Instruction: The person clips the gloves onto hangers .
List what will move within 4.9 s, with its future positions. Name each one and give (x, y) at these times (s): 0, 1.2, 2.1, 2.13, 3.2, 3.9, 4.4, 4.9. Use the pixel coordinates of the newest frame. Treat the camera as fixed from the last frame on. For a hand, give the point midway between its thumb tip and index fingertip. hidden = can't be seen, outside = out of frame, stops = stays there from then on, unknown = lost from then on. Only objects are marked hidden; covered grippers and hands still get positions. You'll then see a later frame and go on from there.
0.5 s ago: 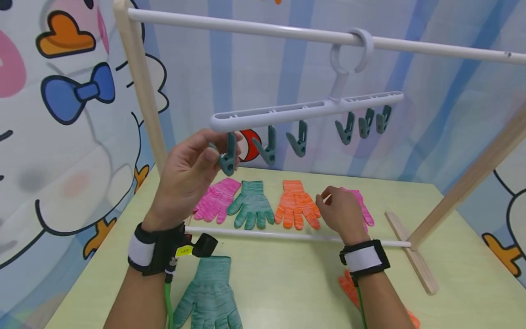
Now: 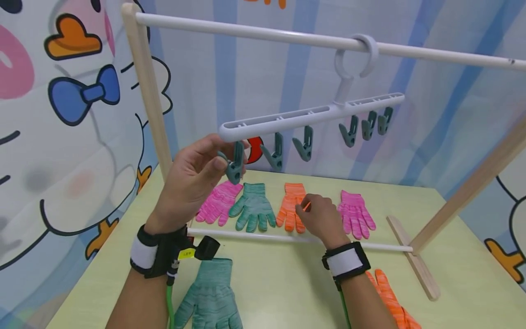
left hand: (237, 154) (240, 155) (241, 155) (241, 155) (244, 157) (245, 160) (249, 163) (250, 166)
right hand: (296, 206) (276, 215) (261, 224) (260, 224) (247, 233) (238, 242) (231, 248) (228, 253)

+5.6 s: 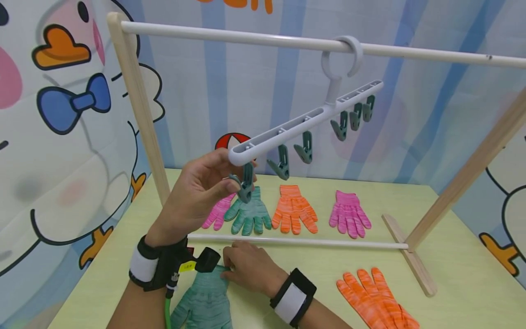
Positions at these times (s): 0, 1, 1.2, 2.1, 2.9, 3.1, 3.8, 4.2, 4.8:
green knit glove: (205, 302) (210, 297) (211, 294) (226, 281) (232, 269) (234, 266) (241, 254) (243, 249) (248, 243)
left hand: (246, 170) (246, 173) (247, 173) (244, 172) (247, 174) (249, 174) (257, 176) (261, 179) (261, 178)
right hand: (229, 265) (226, 254) (226, 251) (230, 237) (235, 228) (236, 226) (243, 220) (251, 216) (258, 209)

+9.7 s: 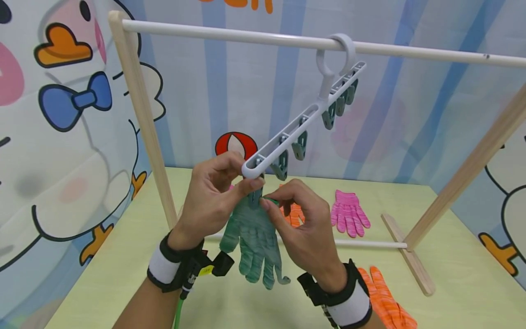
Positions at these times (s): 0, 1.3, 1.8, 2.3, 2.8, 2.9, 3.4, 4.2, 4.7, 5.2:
white clip hanger with green pegs: (322, 104) (331, 106) (333, 106) stops
green knit glove: (254, 236) (252, 235) (250, 233) (250, 232) (249, 229) (248, 229) (246, 221) (242, 205) stops
left hand: (260, 177) (260, 176) (259, 174) (257, 174) (253, 169) (252, 168) (248, 161) (232, 156) (322, 217) (301, 186)

